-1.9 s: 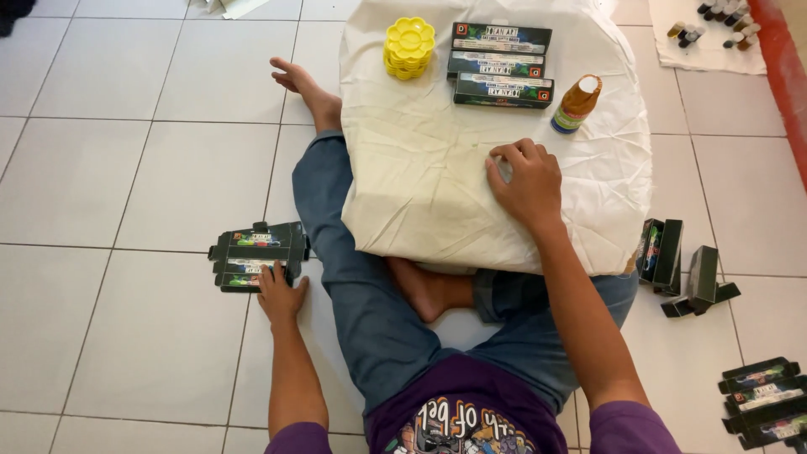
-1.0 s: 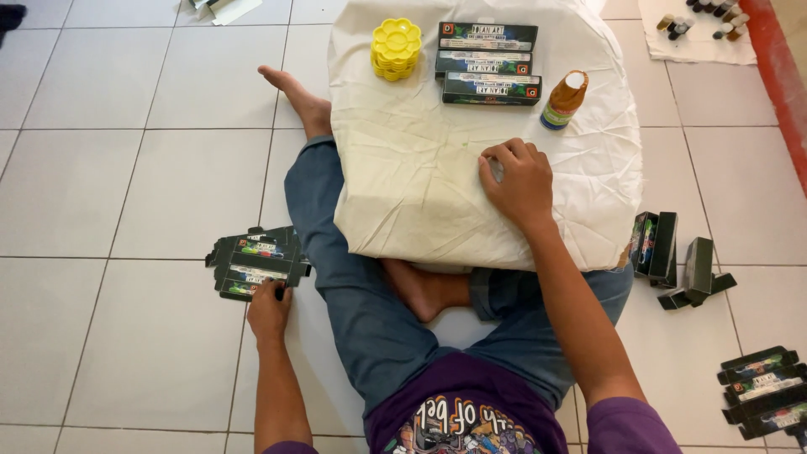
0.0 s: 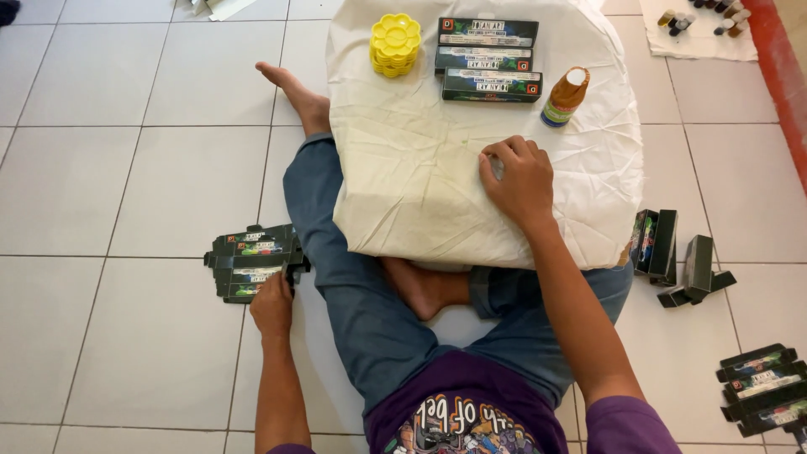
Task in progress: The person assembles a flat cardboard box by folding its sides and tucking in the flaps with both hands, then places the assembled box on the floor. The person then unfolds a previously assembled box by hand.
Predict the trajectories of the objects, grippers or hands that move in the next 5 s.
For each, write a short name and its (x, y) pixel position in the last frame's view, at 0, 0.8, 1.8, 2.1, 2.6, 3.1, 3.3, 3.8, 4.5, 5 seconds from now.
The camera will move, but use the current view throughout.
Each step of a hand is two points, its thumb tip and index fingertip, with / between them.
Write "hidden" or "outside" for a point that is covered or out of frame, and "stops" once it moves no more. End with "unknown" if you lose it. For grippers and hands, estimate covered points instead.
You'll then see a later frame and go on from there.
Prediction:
flat cardboard box blank, dark printed outside and white inside: (260, 269) (196, 221) (402, 165) (426, 167) (401, 175) (402, 173) (401, 168) (408, 160) stops
left hand: (282, 276)/(280, 275) (159, 217)/(159, 214) (354, 188)/(349, 170) (387, 203)/(394, 189) (338, 196)/(337, 184) (425, 188)/(407, 152) (458, 180)/(455, 153) (464, 169)/(463, 144) (458, 159)/(461, 143) (463, 160)/(460, 145)
right hand: (484, 156)/(486, 154) (484, 158)/(488, 157) (491, 147)/(497, 138) (479, 155)/(487, 138) (474, 163)/(482, 152) (474, 162)/(485, 152) (475, 160)/(484, 153) (476, 158)/(483, 151) (475, 165)/(476, 160) (477, 163)/(479, 159)

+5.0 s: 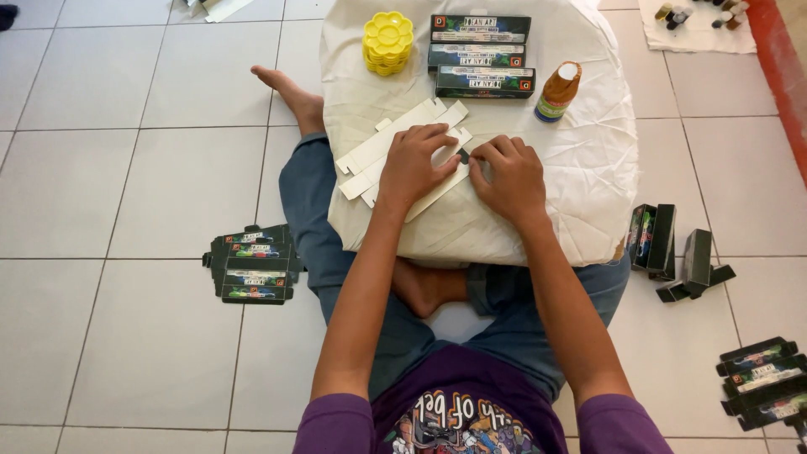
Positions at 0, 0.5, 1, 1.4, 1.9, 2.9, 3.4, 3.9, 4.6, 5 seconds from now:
left hand: (460, 158)/(457, 144) (459, 160)/(459, 144) (458, 160)/(458, 142) (459, 161)/(458, 142) (459, 161)/(457, 142) (460, 163)/(458, 143) (463, 167)/(457, 142) (459, 169)/(459, 141) (468, 183)/(461, 135) (469, 181)/(462, 132)

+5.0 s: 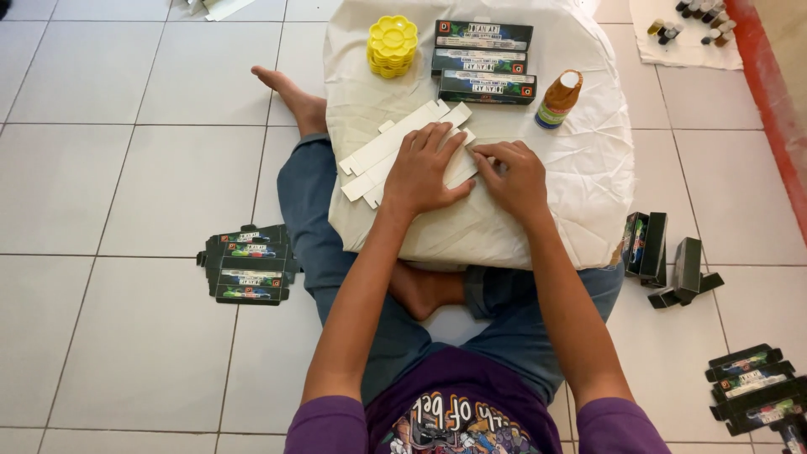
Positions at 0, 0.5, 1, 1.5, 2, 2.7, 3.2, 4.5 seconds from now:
left hand: (471, 184)/(465, 135) (472, 181)/(476, 129) (474, 180)/(472, 127) (474, 179)/(469, 130) (470, 171)/(468, 141) (465, 173)/(468, 144) stops
right hand: (477, 157)/(472, 151) (487, 153)/(479, 144) (488, 156)/(482, 140) (482, 166)/(476, 151) (477, 167)/(472, 154) (483, 168)/(476, 167) (472, 170)/(470, 155) (471, 167)/(475, 161)

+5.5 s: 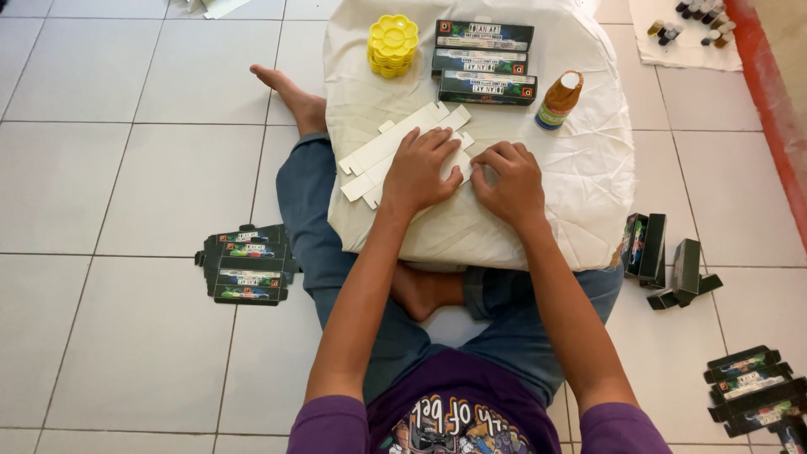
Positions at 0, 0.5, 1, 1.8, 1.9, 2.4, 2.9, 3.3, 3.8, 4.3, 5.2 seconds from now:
left hand: (459, 169)/(462, 141) (462, 168)/(462, 142) (460, 167)/(459, 143) (461, 165)/(461, 139) (461, 165)/(462, 139) (462, 165)/(453, 137) (465, 167)/(452, 131) (463, 165)/(452, 128) (458, 155)/(449, 133) stops
right hand: (476, 167)/(474, 165) (471, 167)/(471, 157) (475, 167)/(471, 156) (482, 164)/(471, 145) (484, 161)/(470, 142) (485, 165)/(475, 152) (472, 160)/(478, 140) (472, 162)/(468, 143) (472, 162)/(466, 150) (470, 158)/(464, 144) (469, 156)/(455, 135)

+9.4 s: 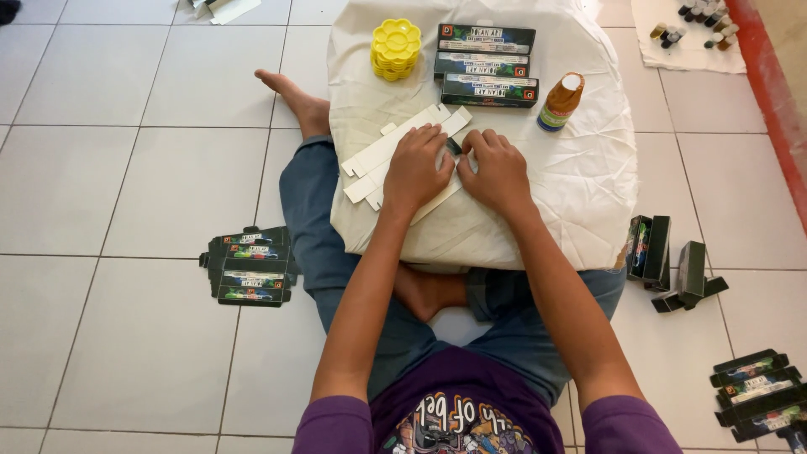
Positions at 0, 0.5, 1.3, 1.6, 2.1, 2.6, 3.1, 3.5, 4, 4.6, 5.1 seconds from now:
left hand: (450, 155)/(447, 134) (450, 157)/(448, 137) (443, 143)/(438, 117) (438, 137)/(409, 92) (440, 140)/(409, 93) (440, 138)/(411, 92) (444, 141)/(423, 98) (447, 147)/(441, 115) (449, 153)/(446, 133) (444, 149)/(447, 131) (442, 151)/(445, 130)
right hand: (466, 156)/(467, 151) (465, 159)/(462, 144) (465, 149)/(461, 139) (466, 145)/(462, 134) (475, 141)/(473, 124) (466, 146)/(464, 138) (467, 148)/(464, 132) (465, 149)/(463, 136) (463, 154)/(461, 145) (458, 152)/(461, 147) (458, 151)/(451, 140)

